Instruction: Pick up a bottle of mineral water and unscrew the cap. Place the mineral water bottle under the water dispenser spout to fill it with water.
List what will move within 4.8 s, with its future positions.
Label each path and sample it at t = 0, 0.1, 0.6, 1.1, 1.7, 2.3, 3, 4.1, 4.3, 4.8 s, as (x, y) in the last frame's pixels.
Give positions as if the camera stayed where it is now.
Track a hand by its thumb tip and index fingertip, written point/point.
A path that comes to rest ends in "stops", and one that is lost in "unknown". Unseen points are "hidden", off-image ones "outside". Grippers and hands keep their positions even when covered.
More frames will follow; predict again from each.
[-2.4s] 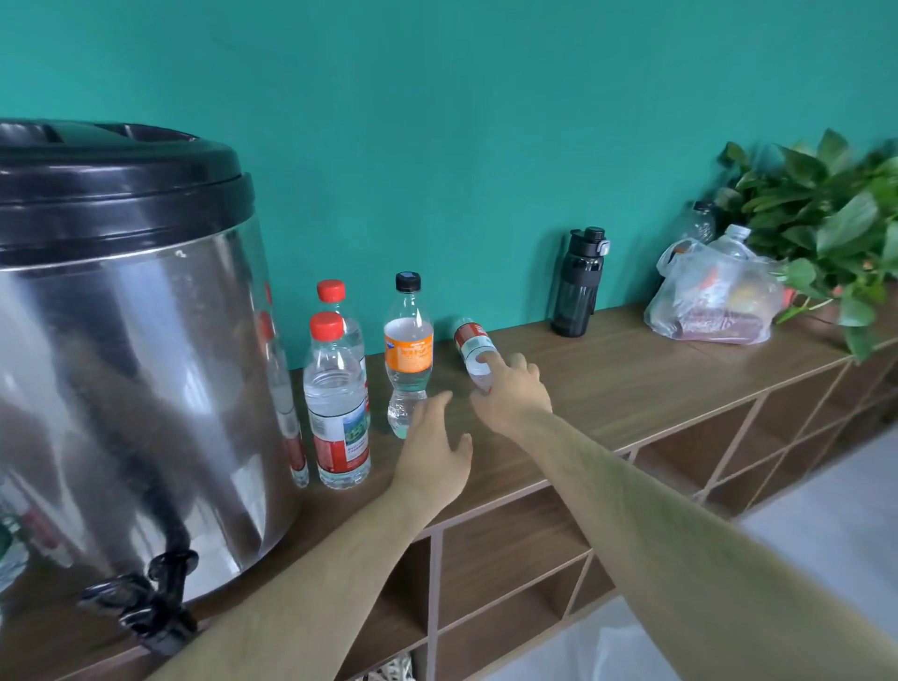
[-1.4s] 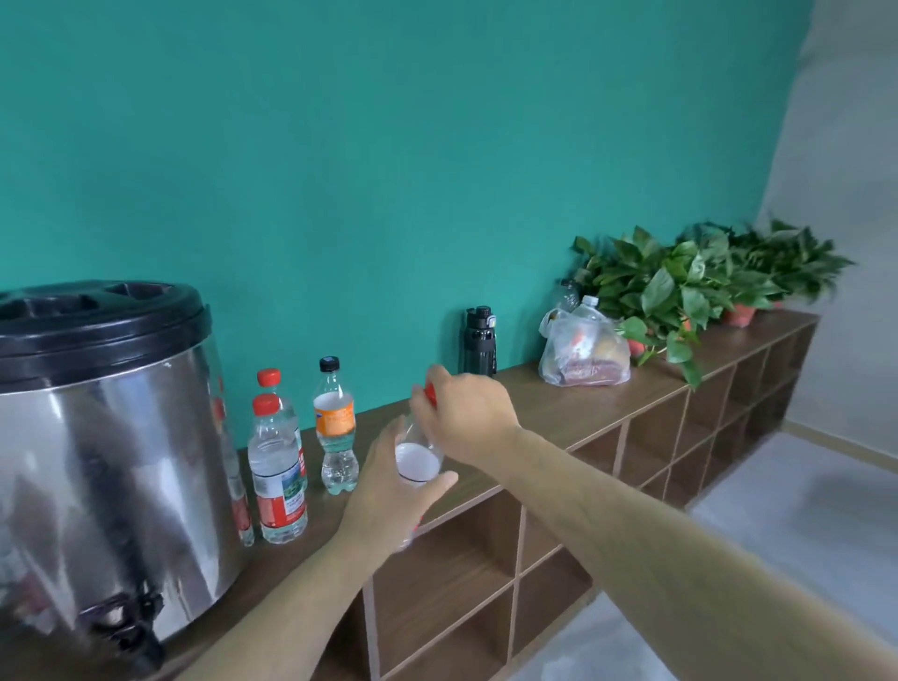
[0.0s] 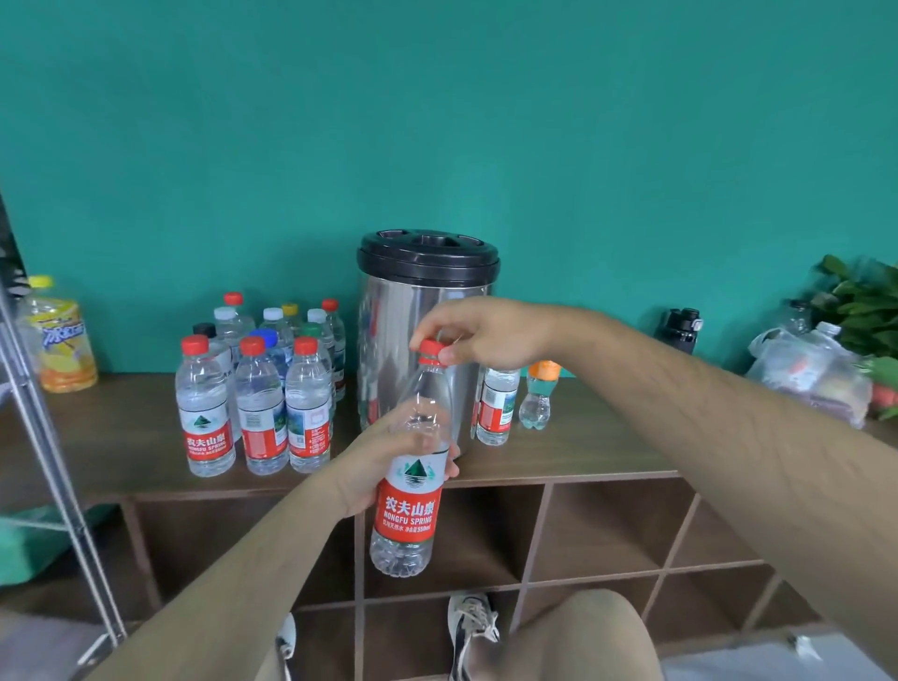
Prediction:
clear water bottle with red and white label: (414, 470) (416, 484) (406, 557) (417, 545) (420, 537) (419, 533) (417, 535) stops
red bottle cap: (431, 348) (433, 349) hidden hidden hidden (488, 442) (478, 451) (451, 461) stops
black dispenser tap lever: (425, 429) (425, 429) (425, 429) (427, 429) (420, 443) (442, 457) (442, 457) (436, 452) stops
left hand: (448, 450)/(448, 428) (448, 461)/(448, 439) (437, 551)/(418, 518) (444, 547)/(423, 515) (447, 541)/(423, 506) (445, 538)/(421, 502) (444, 540)/(419, 504) (442, 540)/(419, 505) stops
right hand: (441, 356)/(418, 348) (441, 358)/(418, 346) (437, 402)/(453, 421) (418, 444)/(434, 427) (428, 460)/(434, 457) (486, 445)/(487, 441) (482, 463)/(489, 461) (442, 463)/(431, 438) (441, 462)/(433, 442) (466, 478)/(447, 458)

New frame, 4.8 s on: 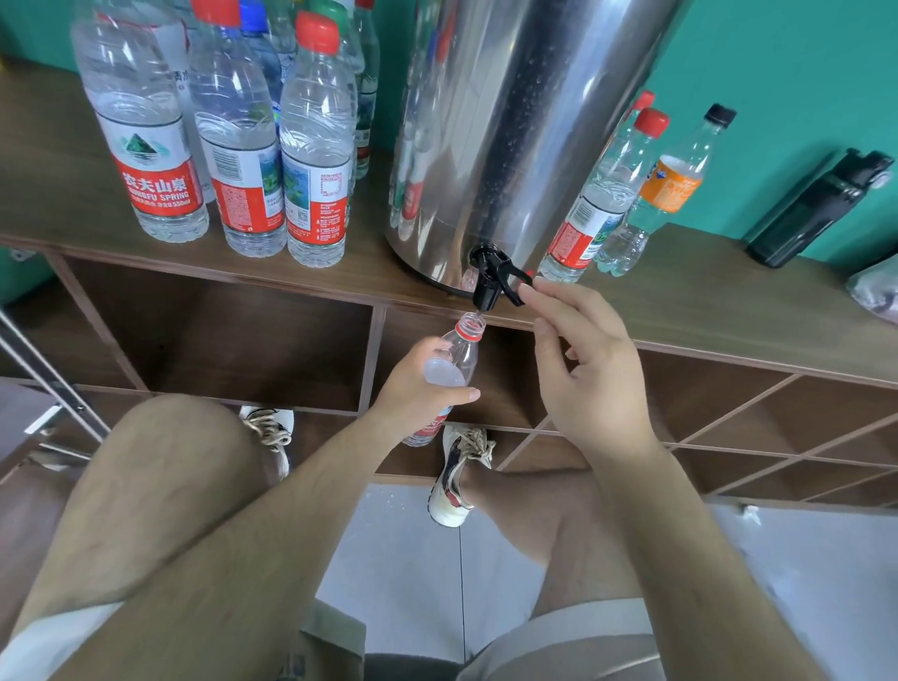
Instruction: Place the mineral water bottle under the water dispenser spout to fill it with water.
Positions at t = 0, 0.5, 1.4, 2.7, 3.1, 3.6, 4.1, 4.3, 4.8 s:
right hand: (549, 325)/(527, 290) (550, 344)/(526, 290) (538, 355)/(524, 293) (532, 363)/(528, 294) (533, 362)/(528, 294) (531, 363)/(527, 295) (532, 356)/(526, 289) (516, 332)/(522, 286) (513, 300)/(525, 268)

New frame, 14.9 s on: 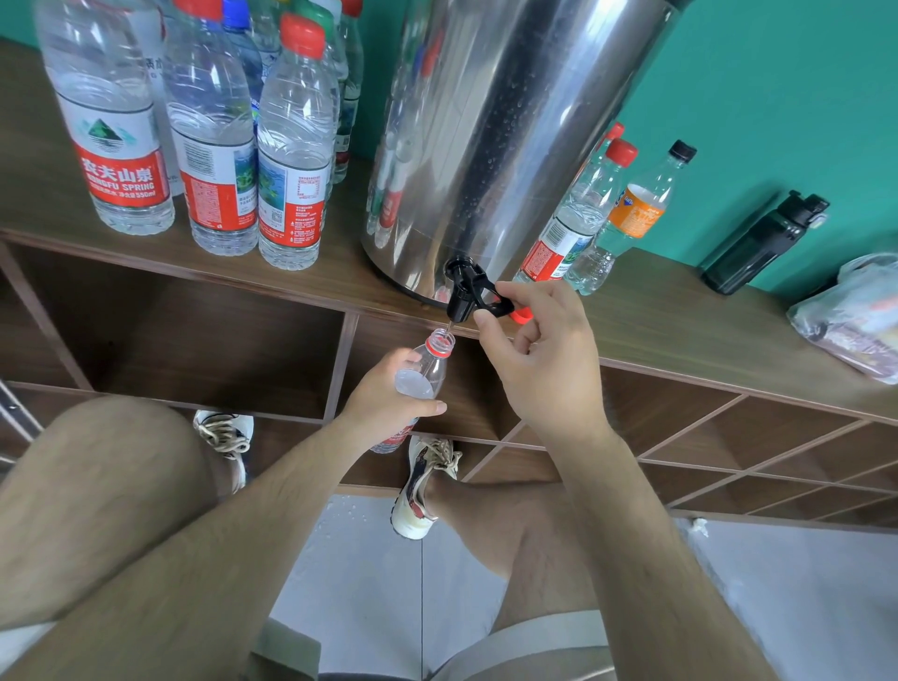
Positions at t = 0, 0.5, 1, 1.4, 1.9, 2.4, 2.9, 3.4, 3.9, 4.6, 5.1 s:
right hand: (485, 313)/(495, 291) (484, 313)/(494, 291) (484, 313)/(494, 290) (485, 313)/(494, 291) (486, 313)/(496, 291) (484, 316)/(497, 290) (491, 320)/(470, 285) (513, 321)/(478, 285) (510, 321)/(479, 285) stops

